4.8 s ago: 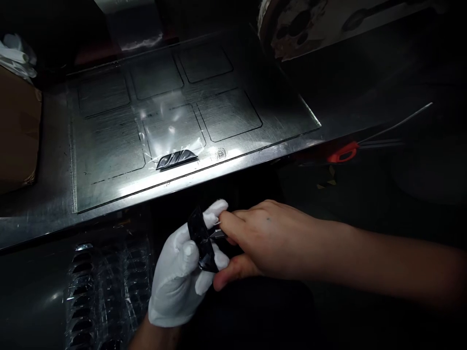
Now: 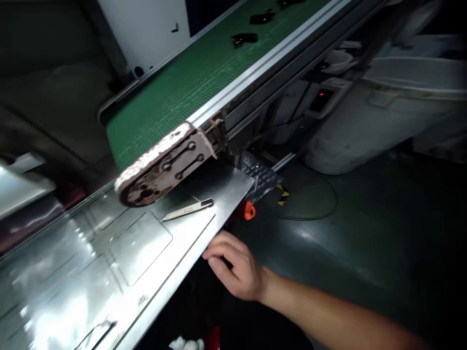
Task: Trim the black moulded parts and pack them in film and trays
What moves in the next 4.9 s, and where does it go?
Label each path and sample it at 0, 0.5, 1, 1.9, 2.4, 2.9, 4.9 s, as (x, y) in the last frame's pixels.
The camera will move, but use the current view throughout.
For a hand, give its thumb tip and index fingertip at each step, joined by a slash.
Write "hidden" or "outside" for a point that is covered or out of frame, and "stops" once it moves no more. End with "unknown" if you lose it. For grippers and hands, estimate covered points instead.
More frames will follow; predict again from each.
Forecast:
white craft knife: (188, 209) (188, 209) (188, 209) (188, 209) (188, 209) (188, 209) (164, 227)
orange air blow gun: (250, 210) (286, 208) (253, 305) (266, 268) (284, 221) (246, 218) (246, 218)
black moulded part: hidden hidden hidden hidden outside outside (61, 330)
right hand: (213, 252)/(206, 248) (281, 208)/(262, 209) (255, 317)/(256, 307) (265, 272)/(268, 269) (274, 221)/(272, 211) (224, 254)/(227, 250) (162, 238)/(155, 230)

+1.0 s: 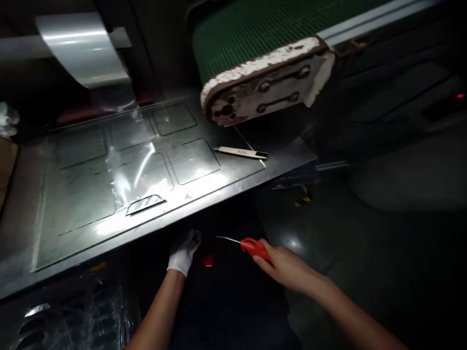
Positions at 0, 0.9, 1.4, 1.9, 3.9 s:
white craft knife: (242, 153) (242, 153) (242, 153) (242, 153) (222, 151)
orange air blow gun: (255, 250) (289, 229) (333, 200) (292, 183) (292, 183)
black moulded part: hidden hidden (198, 247) (173, 247) (133, 182)
right hand: (254, 257)/(254, 253) (284, 232)/(283, 233) (315, 199)/(314, 193) (256, 202)/(255, 201) (221, 157)/(215, 149)

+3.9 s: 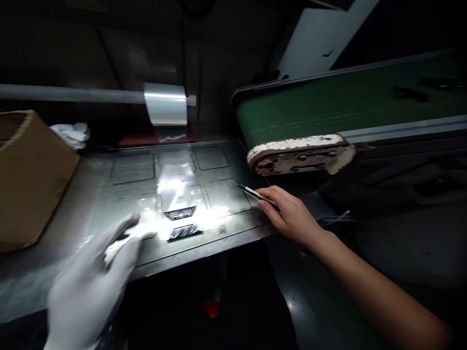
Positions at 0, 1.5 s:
white craft knife: (257, 195) (244, 197)
black moulded part: (185, 231) (171, 265)
left hand: (131, 243)/(127, 218) (164, 255)/(176, 251)

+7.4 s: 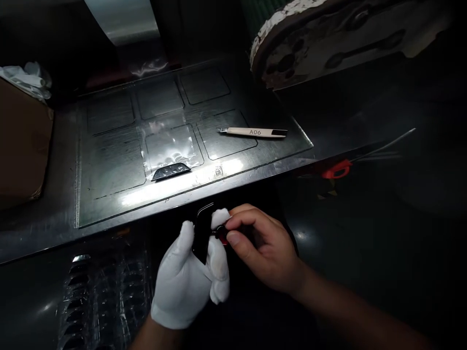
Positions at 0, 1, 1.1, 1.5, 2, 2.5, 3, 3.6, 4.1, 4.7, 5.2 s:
white craft knife: (253, 132) (253, 132) (253, 132) (253, 132) (253, 132) (253, 132) (253, 132) (253, 132) (253, 132) (240, 127) (221, 243)
black moulded part: (202, 232) (198, 237) (198, 237) (198, 237) (190, 260) (202, 266) (201, 242) (80, 291) (107, 282) (148, 269) (205, 260)
small black plastic sprue: (220, 231) (216, 231) (216, 232) (215, 232) (207, 246) (212, 249) (217, 241) hidden hidden hidden hidden
left hand: (188, 223)/(224, 216) (186, 226)/(219, 214) (187, 225)/(219, 214) (184, 224)/(219, 213) (184, 250)/(205, 226) (198, 267)/(211, 237) (215, 250)/(209, 228) (117, 292)/(141, 262) unknown
right hand: (230, 236)/(228, 227) (218, 226)/(220, 242) (218, 227)/(220, 241) (218, 228)/(216, 238) (216, 249)/(197, 240) (207, 256)/(215, 252) (213, 248)/(215, 245) (149, 264)/(137, 269) outside (247, 135)/(237, 131) (222, 285)/(221, 254)

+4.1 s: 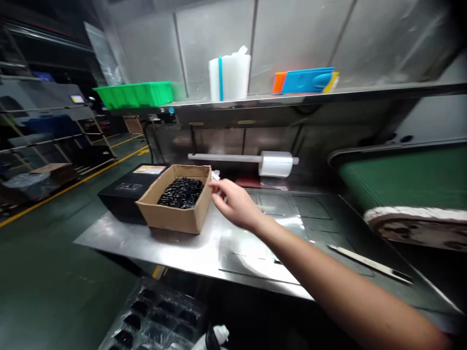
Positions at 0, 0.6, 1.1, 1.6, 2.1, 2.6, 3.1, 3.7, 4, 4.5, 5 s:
white craft knife: (369, 263) (351, 254) outside outside outside outside outside outside outside outside outside
black moulded part: (282, 334) (316, 339) outside outside outside outside outside outside outside outside outside
right hand: (215, 196)/(208, 189) (369, 268)/(352, 258) outside outside outside outside outside/(389, 339) outside/(358, 340) outside/(349, 340) outside outside

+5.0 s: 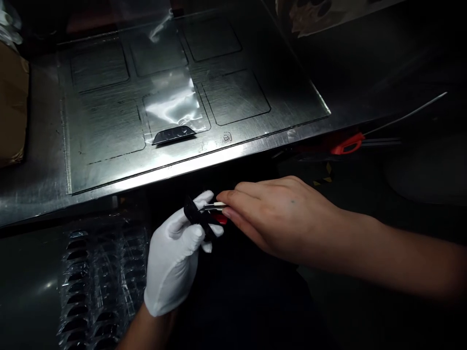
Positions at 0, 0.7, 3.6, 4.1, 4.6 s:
white craft knife: (217, 206) (222, 213) (299, 88) stops
orange air blow gun: (347, 145) (347, 145) hidden hidden (379, 157)
black moulded part: (197, 218) (198, 211) hidden hidden (243, 214)
left hand: (201, 217)/(205, 197) (197, 208)/(200, 197) unknown
right hand: (231, 211)/(223, 204) (244, 215)/(241, 218) unknown

